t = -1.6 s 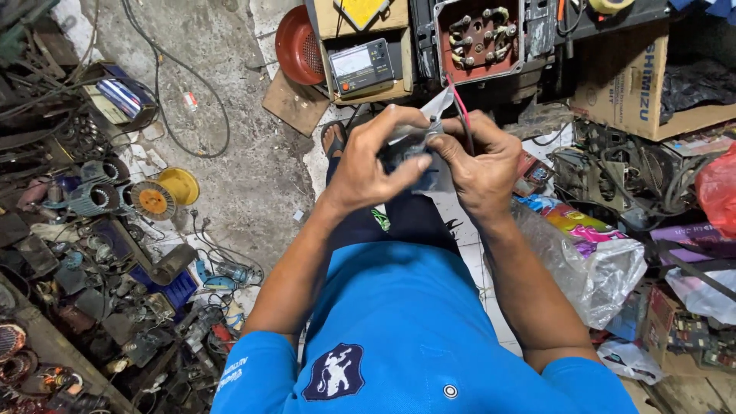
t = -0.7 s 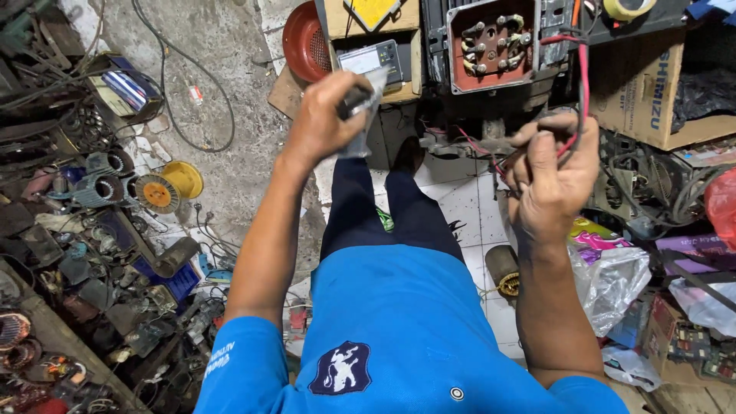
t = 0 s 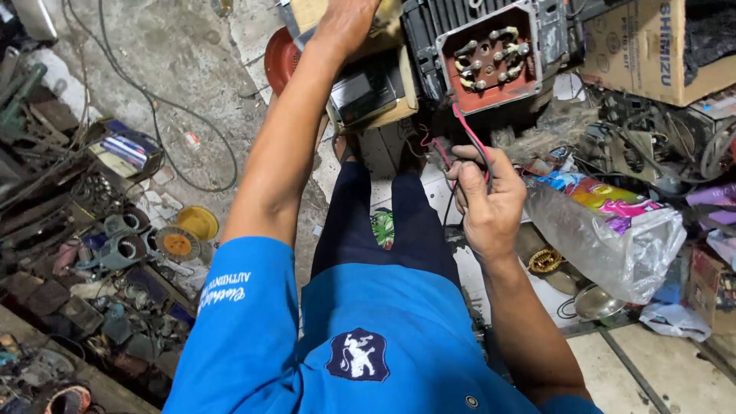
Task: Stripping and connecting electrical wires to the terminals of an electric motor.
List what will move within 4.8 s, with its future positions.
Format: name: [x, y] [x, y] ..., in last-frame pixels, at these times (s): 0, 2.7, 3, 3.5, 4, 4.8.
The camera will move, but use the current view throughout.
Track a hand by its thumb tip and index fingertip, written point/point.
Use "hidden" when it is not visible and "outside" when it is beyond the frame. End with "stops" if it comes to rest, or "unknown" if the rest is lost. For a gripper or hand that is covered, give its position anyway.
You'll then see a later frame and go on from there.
red and black wires: [477, 147] [406, 117] [395, 115] [436, 152] [448, 166] [435, 178]
right hand: [468, 167]/[463, 150] [474, 145]/[463, 143] [494, 145]/[482, 140] [446, 153]/[436, 151] [441, 166]/[443, 143] [449, 158]/[446, 139]

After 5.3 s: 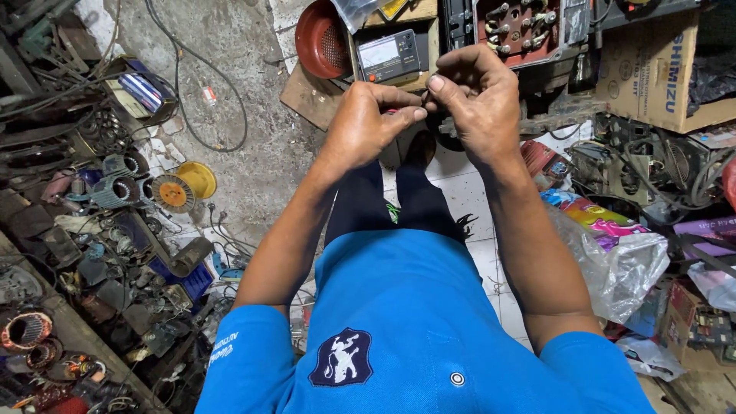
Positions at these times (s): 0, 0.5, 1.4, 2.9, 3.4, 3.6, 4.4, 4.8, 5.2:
red and black wires: [416, 109] [402, 104] [406, 107] [413, 100] [422, 106] [424, 113] [410, 108] [403, 106] [440, 67]
black cable tie: hidden hidden [404, 74] [418, 83] [429, 94] [436, 96] [410, 53] [403, 80] [434, 76]
left hand: [419, 116]/[419, 104] [404, 83]/[406, 83] [406, 93]/[405, 71] [392, 104]/[414, 83] [409, 109]/[424, 84] [414, 113]/[430, 93] [413, 94]/[419, 86] [390, 74]/[398, 65] [344, 110]/[340, 111]
right hand: [430, 85]/[439, 70] [406, 119]/[397, 112] [415, 104]/[416, 88] [420, 99]/[423, 88] [451, 69]/[458, 65] [451, 61]/[453, 61] [409, 115]/[411, 76] [413, 110]/[406, 86] [532, 40]/[527, 38]

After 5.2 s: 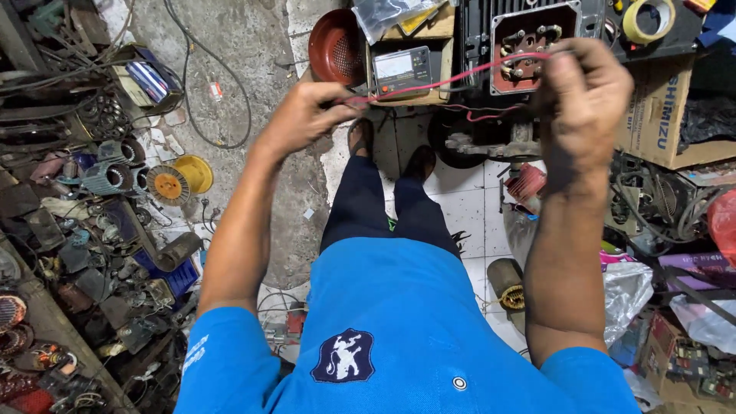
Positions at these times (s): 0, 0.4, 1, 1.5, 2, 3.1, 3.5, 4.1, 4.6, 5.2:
red and black wires: [460, 78] [436, 79] [397, 55] [371, 57] [367, 63] [383, 75] [391, 74] [410, 112] [449, 112] [472, 104]
black cable tie: [456, 86] [479, 85] [516, 84] [496, 91] [524, 65] [537, 72] [546, 77] [506, 87] [483, 89] [494, 82]
left hand: [361, 113]/[356, 113] [311, 96]/[313, 98] outside/[206, 15] outside [218, 40]/[209, 28] [242, 52]/[239, 43] [251, 54]/[250, 48] [313, 107]/[312, 92] [460, 140]/[468, 88] [480, 105]/[478, 93]
right hand: [552, 60]/[546, 58] [551, 66]/[552, 63] [486, 111]/[492, 86] [478, 111]/[483, 82] [511, 99]/[511, 69] [519, 103]/[522, 90] [527, 97]/[530, 89] [496, 98]/[494, 100] [476, 95]/[474, 97] [481, 87]/[481, 87]

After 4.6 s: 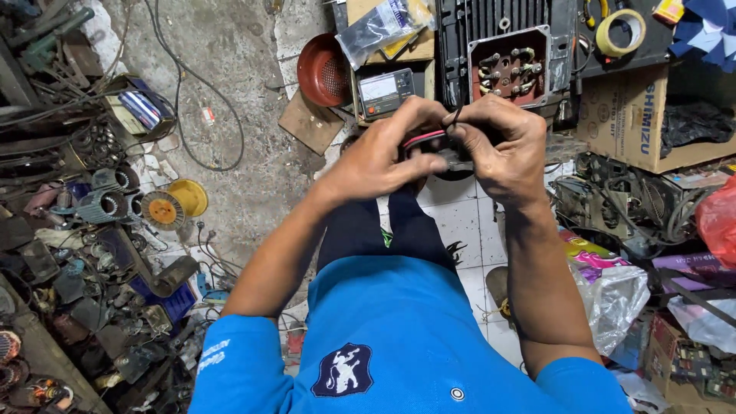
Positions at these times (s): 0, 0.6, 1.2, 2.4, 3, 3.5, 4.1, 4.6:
red and black wires: [425, 137] [446, 130] hidden hidden hidden hidden [465, 73] [470, 37]
orange-handled scissors: hidden [572, 47] [572, 47] [572, 47] [572, 47] [572, 47] [572, 47] [557, 23]
black cable tie: [455, 115] [465, 109] [452, 109] [411, 108] [412, 111] [426, 106] [441, 44] [422, 6]
left hand: [437, 163]/[441, 114] [453, 131]/[450, 120] [456, 120]/[460, 111] [425, 101]/[423, 99] [425, 107]/[419, 108] [444, 128]/[434, 81] [458, 71]/[454, 75] [452, 40]/[452, 40]
right hand: [449, 121]/[448, 122] [453, 113]/[453, 113] [443, 130]/[442, 128] [409, 148]/[405, 146] [405, 158]/[400, 156] [416, 147]/[415, 147] [570, 60]/[575, 48] [547, 49]/[559, 44]

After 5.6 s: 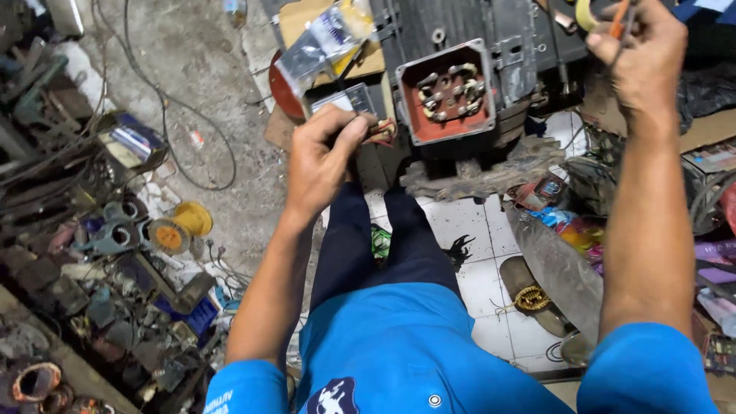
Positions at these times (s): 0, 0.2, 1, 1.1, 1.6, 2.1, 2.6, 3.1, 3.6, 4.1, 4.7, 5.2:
clear plastic bag of cable ties: [322, 44] [322, 44] [322, 44] [322, 44] [322, 44] [322, 44] [322, 44] [322, 44] [322, 44] [322, 44] [322, 44] [342, 44]
red and black wires: [382, 130] [382, 158] [380, 206] [381, 206] [384, 208] [392, 212] [391, 213] [350, 201] [313, 219] [329, 205] [321, 209] [314, 180]
orange-handled scissors: [621, 21] [607, 78] [466, 215] [465, 216] [467, 212] [467, 218] [458, 224] [587, 65] [572, 25] hidden hidden hidden
black cable tie: [343, 90] [343, 94] [378, 147] [380, 148] [387, 153] [366, 148] [345, 142] [324, 137] [266, 156] [292, 141] hidden hidden
left hand: [360, 125]/[371, 123] [365, 143]/[373, 134] [385, 180]/[392, 178] [387, 180]/[394, 178] [390, 183]/[398, 179] [401, 189]/[405, 187] [400, 180]/[404, 184] [339, 168]/[348, 168] [291, 191]/[302, 191] [318, 174]/[324, 183] [253, 136]/[247, 139] [352, 70]/[321, 22]
right hand: [591, 42]/[604, 15] [579, 100]/[597, 73] [475, 235]/[510, 206] [475, 235]/[509, 206] [477, 231]/[510, 207] [470, 236]/[510, 208] [449, 229]/[480, 218] [564, 51]/[597, 69] [590, 16]/[612, 12] [334, 215]/[329, 196] [332, 214]/[328, 213] [320, 171]/[316, 158]

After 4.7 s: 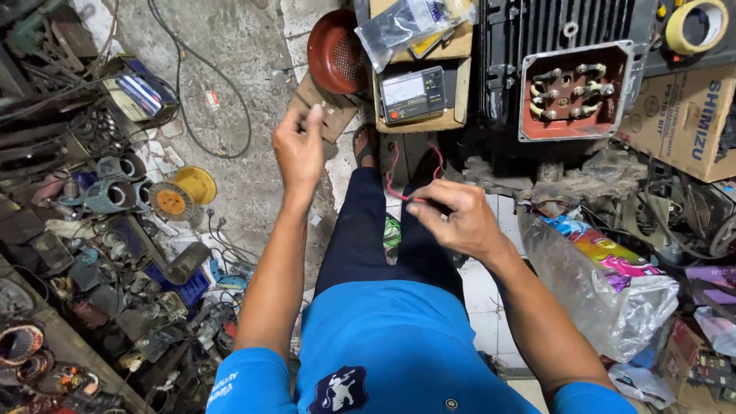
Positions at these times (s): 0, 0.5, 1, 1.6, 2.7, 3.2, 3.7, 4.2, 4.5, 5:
clear plastic bag of cable ties: [409, 25] [411, 16] [396, 5] [428, 19] [408, 97] [408, 94] [401, 112] stops
red and black wires: [405, 197] [396, 165] [421, 125] [438, 102] [427, 145] [430, 148] [428, 159] [428, 159] [426, 163] [423, 154]
left hand: [324, 111]/[314, 113] [413, 49]/outside [392, 30]/outside [407, 53]/[398, 36] [414, 96]/[391, 102] [422, 94]/[415, 72] [424, 123]/[415, 102] [429, 117]/[397, 96] [427, 123]/[409, 101] [424, 110]/[415, 89]
right hand: [416, 203]/[412, 201] [401, 156]/[403, 142] [426, 119]/[427, 96] [443, 101]/[448, 77] [423, 114]/[426, 122] [424, 117]/[432, 114] [424, 127]/[426, 128] [424, 128]/[424, 131] [421, 130]/[421, 134] [417, 121]/[422, 126]

